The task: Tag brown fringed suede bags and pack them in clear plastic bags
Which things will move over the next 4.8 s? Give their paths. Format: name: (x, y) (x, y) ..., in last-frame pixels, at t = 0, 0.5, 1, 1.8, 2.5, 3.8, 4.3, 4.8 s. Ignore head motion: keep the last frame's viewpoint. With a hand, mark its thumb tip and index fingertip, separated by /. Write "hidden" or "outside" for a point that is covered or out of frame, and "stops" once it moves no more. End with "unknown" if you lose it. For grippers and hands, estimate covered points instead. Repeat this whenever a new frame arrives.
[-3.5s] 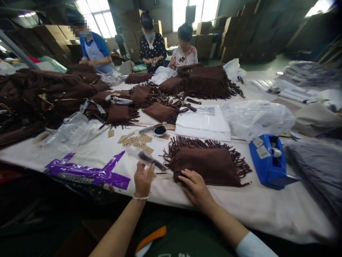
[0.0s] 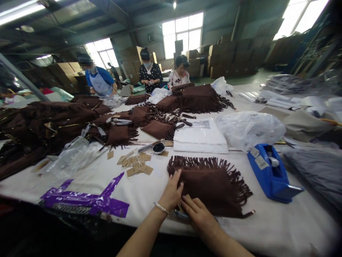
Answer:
brown fringed suede bag: (208, 189) (208, 189) (209, 190) (206, 189) (210, 188) (206, 184) (196, 184) (202, 185)
left hand: (183, 183)/(182, 171) (176, 187)/(171, 174) (186, 187)/(188, 186) (169, 168)/(169, 168) (198, 191)/(203, 184) (234, 206)/(242, 202) (169, 177)/(168, 173) (172, 154)/(174, 163)
right hand: (194, 213)/(181, 202) (200, 218)/(185, 202) (198, 218)/(185, 203) (200, 217)/(185, 203) (192, 216)/(188, 208) (260, 176)/(232, 170) (211, 198)/(206, 178) (225, 161)/(218, 167)

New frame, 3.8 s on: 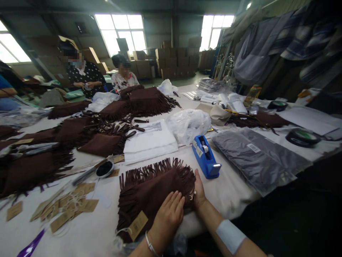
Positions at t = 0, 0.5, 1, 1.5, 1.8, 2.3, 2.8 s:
brown fringed suede bag: (155, 198) (146, 202) (153, 199) (148, 191) (145, 186) (143, 201) (145, 208)
left hand: (180, 208)/(186, 199) (112, 211)/(113, 203) (115, 177)/(121, 185) (142, 165)/(147, 173) (142, 170)/(149, 173) (129, 202)/(137, 194) (121, 234)/(124, 209)
right hand: (195, 169)/(177, 171) (161, 210)/(155, 190) (171, 163)/(167, 171) (159, 160)/(153, 170) (154, 163)/(149, 168) (163, 171)/(155, 173) (147, 220)/(139, 200)

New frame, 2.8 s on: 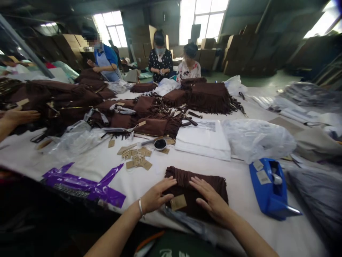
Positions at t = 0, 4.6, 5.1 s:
brown fringed suede bag: (196, 196) (196, 179) (196, 179)
left hand: (173, 201)/(178, 185) (159, 145)/(160, 146) (187, 137)/(187, 136)
right hand: (195, 206)/(191, 186) (191, 186)/(188, 175) (193, 179)/(190, 174)

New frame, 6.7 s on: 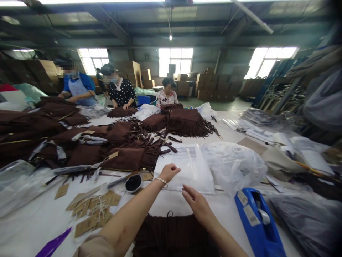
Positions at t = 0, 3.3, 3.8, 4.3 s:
brown fringed suede bag: (176, 238) (176, 238) outside outside
clear plastic packing bag: (184, 168) (181, 245) outside outside
left hand: (180, 171)/(178, 174) outside outside outside

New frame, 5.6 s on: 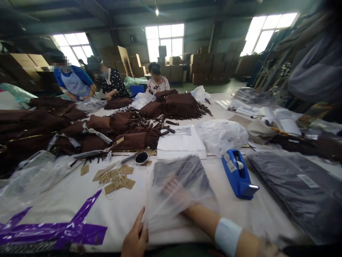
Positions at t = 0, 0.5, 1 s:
left hand: (146, 222)/(143, 209) (195, 212)/(202, 206) (198, 195)/(201, 187)
right hand: (172, 196)/(163, 189) (215, 207)/(216, 189) (223, 221)/(215, 205)

